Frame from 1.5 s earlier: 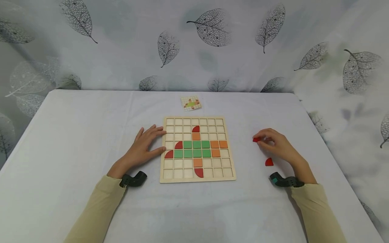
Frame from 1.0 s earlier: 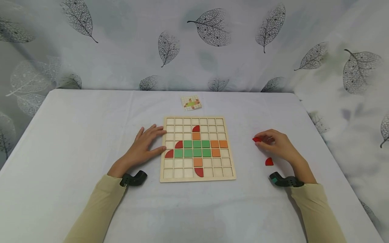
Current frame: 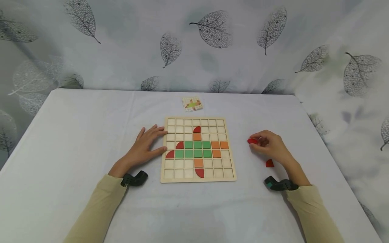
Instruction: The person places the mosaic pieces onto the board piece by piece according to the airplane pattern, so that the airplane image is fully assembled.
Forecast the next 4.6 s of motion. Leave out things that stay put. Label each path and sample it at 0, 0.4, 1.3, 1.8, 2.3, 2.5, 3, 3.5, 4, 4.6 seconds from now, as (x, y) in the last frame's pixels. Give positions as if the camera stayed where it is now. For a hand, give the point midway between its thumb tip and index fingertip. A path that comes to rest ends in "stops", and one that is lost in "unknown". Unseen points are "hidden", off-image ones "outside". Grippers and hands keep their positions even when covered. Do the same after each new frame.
red quarter-circle mosaic piece: (252, 141) (246, 142) (236, 143) (230, 141) (226, 138) (225, 137) (222, 137) stops
right hand: (253, 143) (247, 143) (237, 144) (230, 142) (226, 139) (225, 138) (225, 139) (227, 141) (230, 145) (240, 148)

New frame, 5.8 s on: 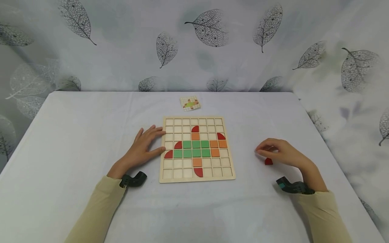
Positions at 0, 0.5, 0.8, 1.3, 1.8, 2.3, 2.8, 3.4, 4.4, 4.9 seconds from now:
red quarter-circle mosaic piece: (269, 161) (269, 161) (269, 161) (267, 159) (265, 158) (263, 157) (262, 157) (259, 158) (248, 156) (242, 155)
right hand: (259, 152) (268, 160) (268, 163) (268, 161) (266, 160) (265, 159) (263, 159) (260, 160) (250, 158) (243, 158)

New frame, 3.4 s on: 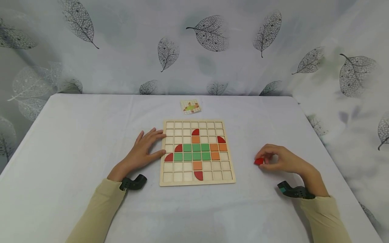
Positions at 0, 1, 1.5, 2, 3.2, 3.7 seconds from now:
red quarter-circle mosaic piece: (259, 161) (249, 159) (242, 159) (234, 157) (228, 157) (226, 156)
right hand: (260, 163) (250, 162) (243, 161) (235, 160) (229, 160) (229, 159)

